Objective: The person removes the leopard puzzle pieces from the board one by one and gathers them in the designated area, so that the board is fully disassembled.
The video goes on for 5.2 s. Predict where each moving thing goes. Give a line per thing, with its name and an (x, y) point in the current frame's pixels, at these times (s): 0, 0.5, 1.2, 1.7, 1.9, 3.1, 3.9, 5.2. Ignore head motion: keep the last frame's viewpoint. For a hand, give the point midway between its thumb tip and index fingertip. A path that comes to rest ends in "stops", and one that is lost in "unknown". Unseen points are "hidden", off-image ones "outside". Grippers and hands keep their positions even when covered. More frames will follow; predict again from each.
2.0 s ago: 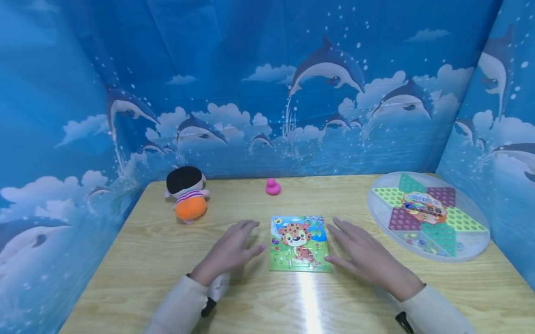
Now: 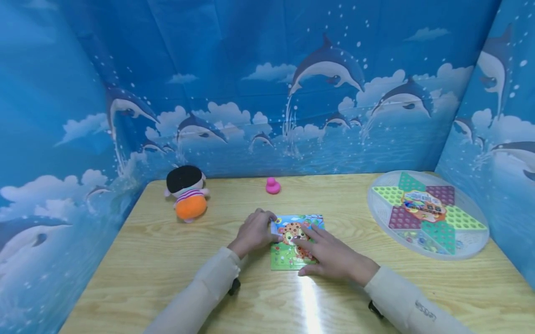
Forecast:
blue corner puzzle piece with leopard ear: (283, 225) (283, 225) (283, 226) (283, 225) (283, 225) (263, 225) (226, 227) hidden
left hand: (279, 230) (278, 230) (278, 228) (280, 224) (279, 220) (255, 216) (219, 220) (234, 223)

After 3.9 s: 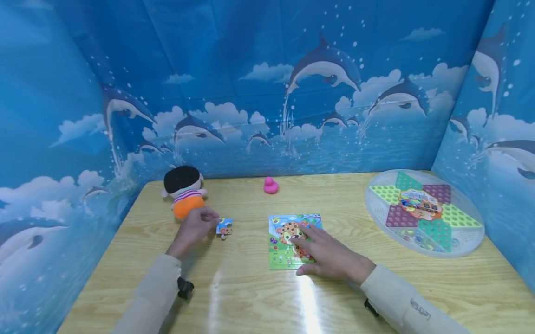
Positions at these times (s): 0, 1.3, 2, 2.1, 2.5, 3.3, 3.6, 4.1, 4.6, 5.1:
left hand: (217, 220) (231, 223) (273, 237) (274, 238) (276, 242) (276, 242) (276, 241) (275, 235) stops

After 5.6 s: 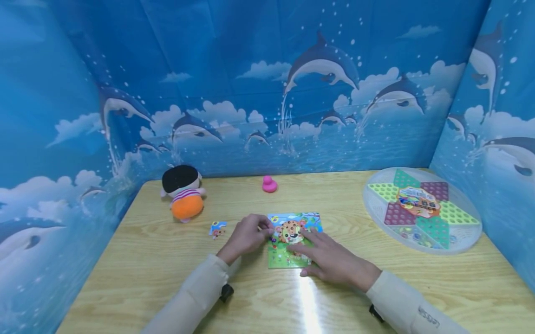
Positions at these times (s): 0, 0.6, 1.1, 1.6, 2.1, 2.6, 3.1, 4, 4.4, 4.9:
green edge puzzle piece with leopard cheek: (280, 238) (280, 238) (270, 240) (245, 246) (220, 250) (215, 251) (216, 248) hidden hidden (216, 249)
left hand: (272, 233) (271, 232) (260, 232) (233, 239) (208, 245) (203, 245) (205, 242) (235, 239) (253, 243) (275, 252)

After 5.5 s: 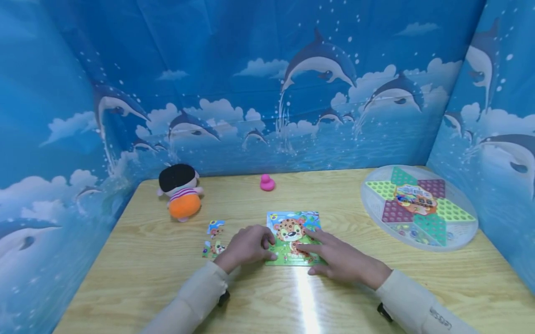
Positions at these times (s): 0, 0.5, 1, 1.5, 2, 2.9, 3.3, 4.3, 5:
green grass corner puzzle piece: (279, 254) (279, 253) (278, 253) (273, 252) (254, 251) (215, 264) (207, 270) (205, 267) (205, 267)
left hand: (275, 253) (275, 252) (273, 247) (267, 245) (248, 245) (208, 257) (200, 264) (220, 248) (269, 227)

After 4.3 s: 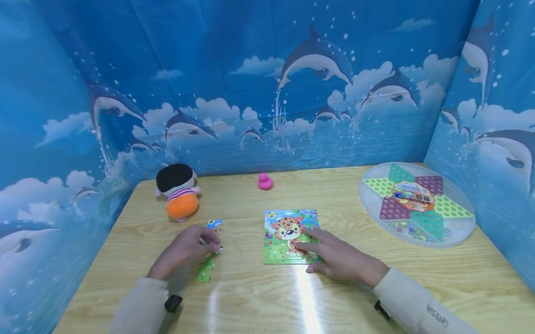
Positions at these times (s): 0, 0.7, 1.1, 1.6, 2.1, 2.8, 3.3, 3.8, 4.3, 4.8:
puzzle piece with leopard forehead and sky: (291, 220) (291, 220) (291, 220) (291, 220) (291, 220) (291, 220) (291, 219) (280, 220) (253, 221) (236, 224)
left hand: (218, 248) (267, 226) (275, 224) (279, 225) (282, 227) (281, 221) (281, 220) (266, 216) (240, 219) (223, 223)

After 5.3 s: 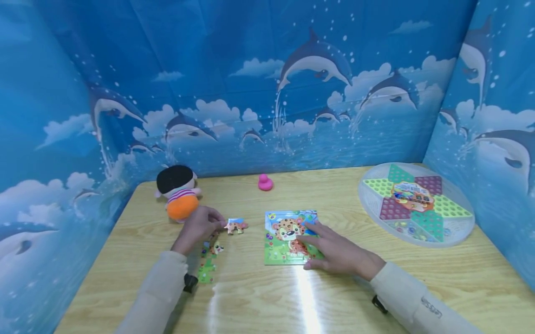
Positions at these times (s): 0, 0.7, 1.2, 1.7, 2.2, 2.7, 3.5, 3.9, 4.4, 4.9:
puzzle piece with leopard nose: (292, 237) (292, 237) (292, 237) (292, 237) (292, 235) (292, 235) (282, 236) (263, 238) (241, 243) (230, 248)
left hand: (223, 225) (243, 223) (270, 228) (286, 233) (285, 232) (285, 230) (276, 227) (255, 228) (234, 234) (225, 239)

